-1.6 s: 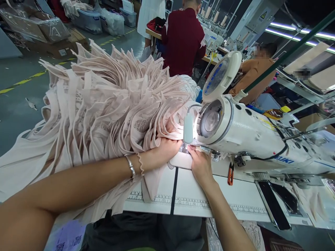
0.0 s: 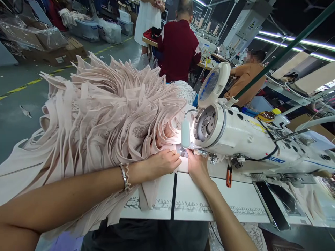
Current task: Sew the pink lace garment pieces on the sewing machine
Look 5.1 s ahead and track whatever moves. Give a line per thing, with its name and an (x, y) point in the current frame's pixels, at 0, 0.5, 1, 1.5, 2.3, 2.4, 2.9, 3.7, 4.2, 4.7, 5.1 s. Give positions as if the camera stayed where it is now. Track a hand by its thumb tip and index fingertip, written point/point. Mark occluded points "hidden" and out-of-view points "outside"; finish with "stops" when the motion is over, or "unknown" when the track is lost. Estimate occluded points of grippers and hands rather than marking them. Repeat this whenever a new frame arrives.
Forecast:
pink lace garment piece: (158, 144) (165, 140) (167, 151) (167, 151) (167, 150) (167, 152) (168, 151) (166, 148) (165, 147) (165, 144) (164, 144)
left hand: (173, 159)/(173, 164) (171, 156)/(176, 156) (175, 167)/(181, 162) (176, 166)/(180, 164) (177, 159)/(186, 159) (176, 166)/(188, 165) (180, 167)/(186, 164) (178, 163)/(177, 167) (182, 166)/(186, 164) (180, 165)/(187, 162) (179, 164)/(186, 160)
right hand: (192, 156)/(185, 149) (218, 152)/(214, 155) (192, 162)/(188, 163) (194, 160)/(188, 161) (188, 160)/(187, 159) (187, 161)/(186, 160) (186, 168)/(185, 160) (191, 162)/(183, 155) (193, 161)/(184, 152) stops

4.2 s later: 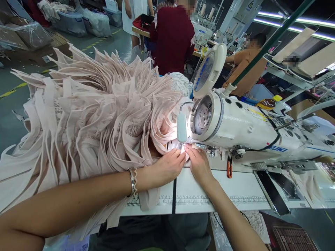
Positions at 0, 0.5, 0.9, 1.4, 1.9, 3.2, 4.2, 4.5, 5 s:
pink lace garment piece: (162, 143) (163, 140) (162, 140) (162, 137) (163, 135) (165, 137) (164, 135) (165, 134) (164, 133)
left hand: (181, 161)/(185, 159) (179, 160)/(186, 157) (178, 159)/(185, 154) (180, 158)/(186, 155) (173, 151)/(178, 152) (177, 153)/(178, 157) (169, 153)/(180, 153) (169, 152)/(179, 154) (177, 153)/(177, 151)
right hand: (192, 155)/(183, 146) (194, 156)/(183, 146) (194, 154)/(183, 145) (192, 154)/(182, 145) (194, 156)/(182, 149) (189, 153)/(186, 157) (193, 158)/(181, 158) (193, 159)/(182, 157) (193, 157)/(183, 152)

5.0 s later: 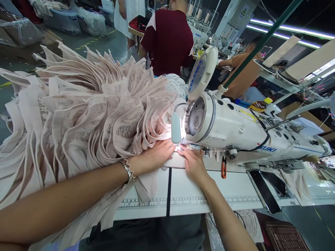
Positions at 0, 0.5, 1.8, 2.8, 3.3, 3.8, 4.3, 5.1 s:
pink lace garment piece: (159, 134) (161, 133) (161, 131) (161, 130) (161, 130) (161, 129) (163, 127) hidden
pink lace garment piece: hidden hidden hidden hidden hidden hidden (151, 140) (155, 152)
left hand: (171, 154)/(172, 152) (172, 154)/(171, 151) (170, 145)/(172, 149) (167, 146)/(169, 151) (171, 149)/(170, 155) (168, 145)/(172, 145) (170, 152)/(167, 156) (134, 214)/(115, 206)
right hand: (188, 159)/(178, 153) (189, 158)/(178, 148) (190, 156)/(179, 146) (189, 157)/(179, 145) (188, 155)/(179, 145) (188, 156)/(179, 144) (182, 153)/(179, 151) (170, 170)/(167, 163)

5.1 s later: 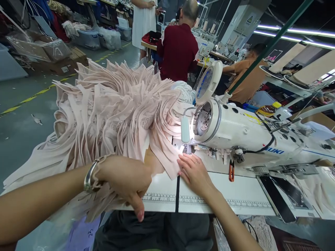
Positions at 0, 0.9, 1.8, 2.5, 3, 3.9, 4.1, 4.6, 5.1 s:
pink lace garment piece: (165, 152) (167, 135) (165, 146) (167, 147) (166, 150) (165, 148) (165, 149) (164, 148) (164, 146)
left hand: (148, 205)/(132, 195) (173, 144)/(174, 149) (182, 165)/(183, 165) (180, 162)/(186, 157) (182, 166)/(188, 161) (182, 159)/(181, 163) (186, 161)/(187, 159) (187, 160)/(189, 157) (186, 159)/(189, 156)
right hand: (179, 169)/(175, 162) (214, 153)/(214, 154) (194, 162)/(192, 164) (194, 154)/(192, 155) (193, 157)/(190, 158) (191, 157)/(185, 153) (193, 157)/(186, 151) (197, 159)/(187, 149) (195, 157)/(187, 148)

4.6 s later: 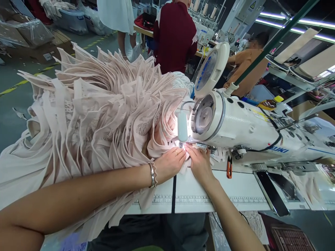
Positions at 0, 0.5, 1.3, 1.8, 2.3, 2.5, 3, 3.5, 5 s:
pink lace garment piece: (160, 145) (160, 143) (163, 133) (165, 132) (167, 132) (167, 132) (167, 133) (168, 134) (167, 130)
left hand: (184, 159)/(186, 155) (183, 157)/(186, 154) (178, 151)/(178, 153) (176, 150)/(176, 152) (178, 154)/(180, 155) (178, 154)/(177, 156) (178, 154)/(176, 157) (180, 151)/(176, 156) (176, 150)/(177, 152)
right hand: (194, 156)/(184, 146) (193, 154)/(184, 144) (194, 153)/(183, 147) (194, 156)/(182, 149) (185, 157)/(183, 159) (187, 154)/(184, 160) (187, 154)/(184, 161) (188, 156)/(184, 156) (192, 156)/(182, 152)

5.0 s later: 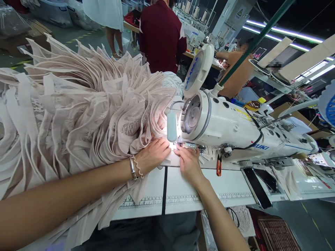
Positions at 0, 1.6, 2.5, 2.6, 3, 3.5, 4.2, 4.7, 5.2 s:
pink lace garment piece: hidden hidden (144, 143) (145, 143) (144, 143) (148, 138) (153, 145) (155, 148) (156, 148)
left hand: (166, 150)/(168, 152) (168, 142)/(166, 144) (165, 152)/(162, 159) (166, 152)/(162, 159) (165, 153)/(163, 159) (162, 149)/(164, 148) (167, 158)/(171, 151) (168, 161)/(173, 154) (169, 161)/(173, 154)
right hand: (183, 156)/(173, 152) (186, 154)/(175, 144) (186, 155)/(175, 143) (186, 155)/(175, 143) (186, 155)/(175, 144) (192, 150)/(191, 146) (184, 156)/(181, 154) (185, 154)/(182, 154) (190, 156)/(184, 155)

